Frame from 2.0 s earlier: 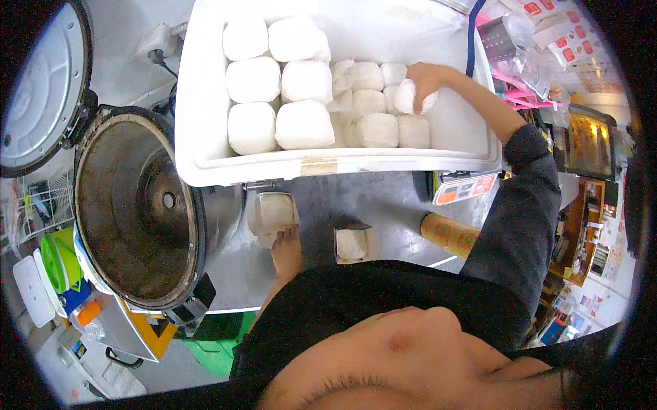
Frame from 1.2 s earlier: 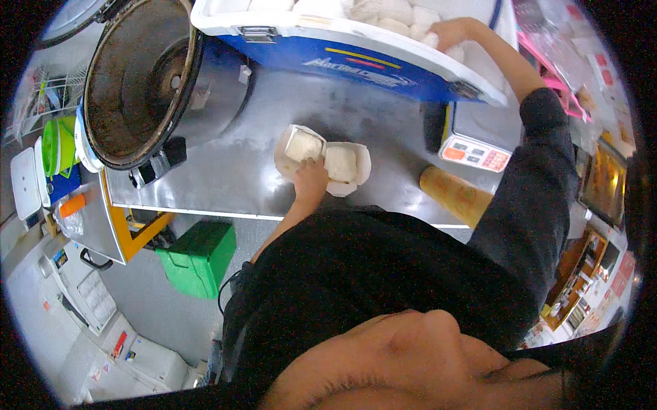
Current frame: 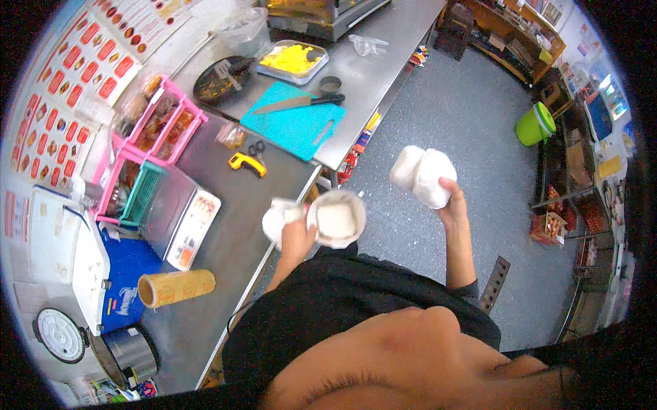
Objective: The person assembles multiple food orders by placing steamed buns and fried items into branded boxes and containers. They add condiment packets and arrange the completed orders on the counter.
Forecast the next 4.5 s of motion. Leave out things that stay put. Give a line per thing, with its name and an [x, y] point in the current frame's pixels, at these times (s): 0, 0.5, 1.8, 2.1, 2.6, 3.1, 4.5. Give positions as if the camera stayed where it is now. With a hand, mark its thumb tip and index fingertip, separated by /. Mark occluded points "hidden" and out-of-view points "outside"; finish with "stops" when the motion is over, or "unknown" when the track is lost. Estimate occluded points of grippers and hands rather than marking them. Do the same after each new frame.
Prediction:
orange and white takeout carton with rice: [281, 222] [367, 48] [350, 68] stops
orange and white takeout carton with rice: [337, 218] [399, 46] [361, 57] stops
white paper-wrapped bun: [435, 178] [488, 127] hidden hidden hidden hidden [383, 40]
white paper-wrapped bun: [408, 168] [475, 114] hidden hidden hidden hidden [382, 43]
blue and pink chicken box: hidden hidden hidden [319, 124] [300, 137] [304, 123] [426, 93]
left hand: [314, 227]/[306, 207] [388, 48]/[381, 50] [381, 121]/[373, 115] [328, 129]/[318, 124] [309, 146]/[297, 151] [307, 132]/[298, 133] [339, 120]/[333, 122]
right hand: [441, 180]/[431, 164] [494, 116]/[489, 118] [454, 52]/[455, 53] [434, 113]/[433, 112] [424, 103]/[424, 103] [427, 101]/[426, 101] [431, 95]/[432, 92]

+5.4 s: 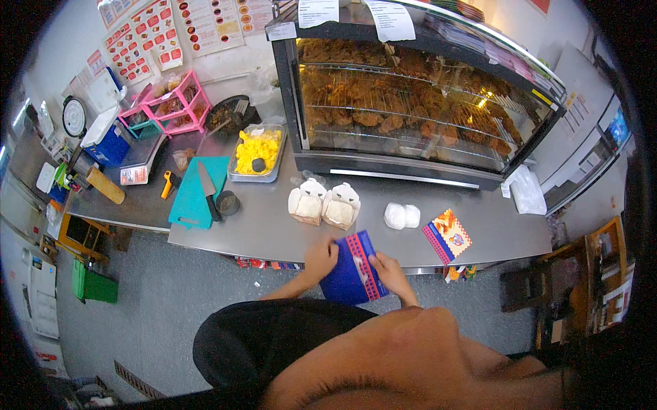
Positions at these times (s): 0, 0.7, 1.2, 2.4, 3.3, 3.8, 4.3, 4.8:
white paper-wrapped bun: [411, 216] [411, 216] [411, 216] hidden [474, 226] [455, 241] [416, 236] [402, 229]
blue and pink chicken box: [447, 236] [447, 236] [447, 236] [447, 236] [447, 236] [437, 230] [419, 240] [408, 225]
blue and pink chicken box: [352, 270] [336, 204] [354, 231] [399, 212] [388, 202] stops
left hand: [339, 246]/[331, 236] [336, 201]/[317, 177] [322, 226]/[311, 226] [365, 225]/[360, 218] [371, 214]/[345, 210] [444, 246]/[436, 231] [406, 244]/[404, 240] [397, 222]/[397, 206]
right hand: [368, 259]/[367, 255] [357, 213]/[358, 214] [396, 195]/[390, 186] [433, 204]/[428, 192] [471, 225]/[475, 220] [466, 237]/[455, 230] [416, 241]/[423, 230] [397, 241]/[410, 222]

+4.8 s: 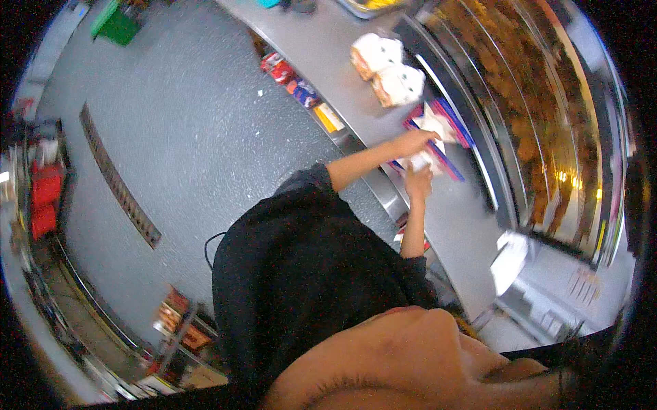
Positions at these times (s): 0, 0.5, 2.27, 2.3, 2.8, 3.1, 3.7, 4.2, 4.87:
blue and pink chicken box: [431, 160] [420, 169] stops
blue and pink chicken box: hidden hidden hidden hidden hidden hidden [348, 80] [349, 97] [273, 135]
blue and pink chicken box: hidden hidden hidden hidden hidden hidden hidden [355, 98] [304, 138]
stack of flat blue and pink boxes: hidden [290, 72] [272, 76] [270, 75] [265, 73] [264, 72] [304, 68] [294, 60] hidden
left hand: [426, 149]/[438, 139] [308, 159]/[301, 152] [306, 87]/[308, 87] [304, 88]/[307, 88] [299, 89]/[306, 90] [297, 91]/[305, 90] [341, 89]/[336, 81] [317, 70]/[313, 73] [260, 126]/[271, 127]
right hand: [406, 163]/[430, 164] [322, 164]/[321, 155] [318, 101]/[323, 95] [315, 103]/[320, 96] [307, 100]/[309, 92] [306, 98]/[308, 92] [349, 96]/[355, 93] [356, 112]/[364, 112] [313, 147]/[323, 145]

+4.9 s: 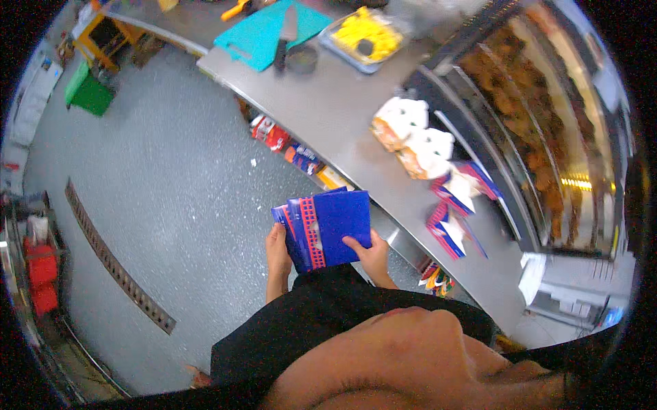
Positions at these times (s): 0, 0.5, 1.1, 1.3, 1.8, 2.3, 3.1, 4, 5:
blue and pink chicken box: [298, 232] [402, 196] [190, 136] [118, 114] [89, 37] [112, 7] outside outside outside
blue and pink chicken box: [335, 229] [490, 270] hidden hidden hidden hidden hidden hidden [494, 265]
left hand: [280, 223]/[291, 220] [368, 175]/[362, 158] [183, 137]/[186, 134] [116, 128]/[116, 128] [92, 58]/[75, 69] [105, 18]/[108, 19] outside outside outside
right hand: [348, 239]/[356, 231] [490, 271]/[484, 274] [212, 142]/[211, 110] [160, 96]/[143, 78] [112, 49]/[110, 48] unknown

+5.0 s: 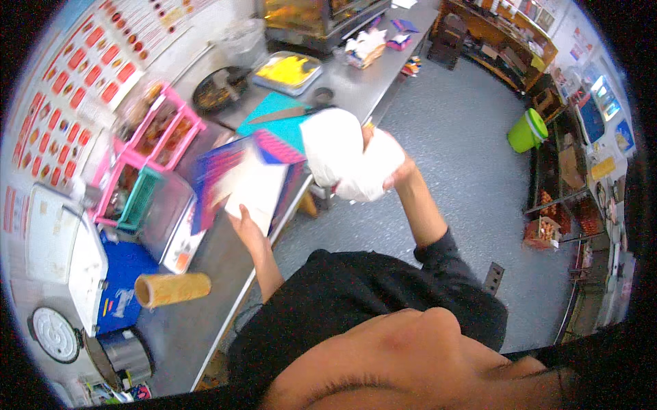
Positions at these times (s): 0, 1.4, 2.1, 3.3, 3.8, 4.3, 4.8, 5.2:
white paper-wrapped bun: [372, 167] [447, 19] [416, 26] [406, 27] [403, 38] hidden hidden hidden
blue and pink chicken box: [244, 182] [384, 26] stops
left hand: [240, 203]/[233, 197] [378, 38]/[376, 43] [408, 45]/[393, 41] [423, 38]/[415, 32] [404, 42]/[401, 43] [401, 43]/[399, 45] [408, 68]/[402, 71] [370, 110]/[364, 115]
right hand: [382, 182]/[351, 145] [450, 20]/[441, 17] [416, 24]/[410, 26] [410, 29]/[402, 25] [405, 38]/[399, 40] [388, 41]/[388, 40] [389, 44]/[390, 45] [321, 76]/[322, 77]

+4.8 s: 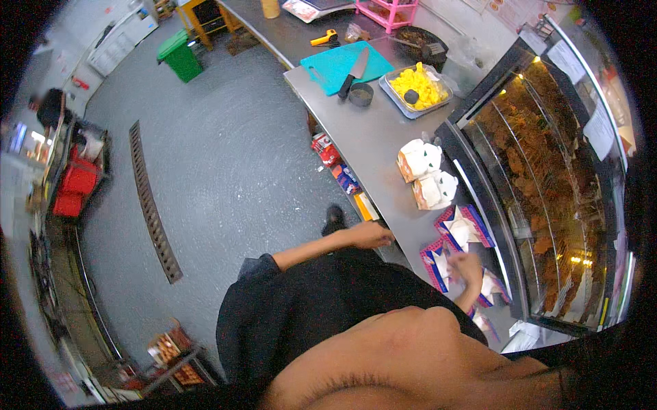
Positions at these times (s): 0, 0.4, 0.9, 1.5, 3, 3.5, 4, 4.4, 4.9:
clear plastic glove: hidden hidden [433, 153] [426, 150] [319, 10] [294, 4] outside outside outside
left hand: [389, 244]/[391, 239] [333, 133]/[336, 134] [298, 43]/[300, 47] [363, 69]/[371, 68] [329, 29]/[329, 28] [296, 20]/[301, 19] [236, 6]/[237, 2] outside outside
right hand: [448, 259]/[447, 264] [407, 118]/[408, 123] [411, 124]/[411, 129] [414, 158]/[415, 160] [345, 28]/[336, 26] [320, 10]/[312, 9] outside outside outside

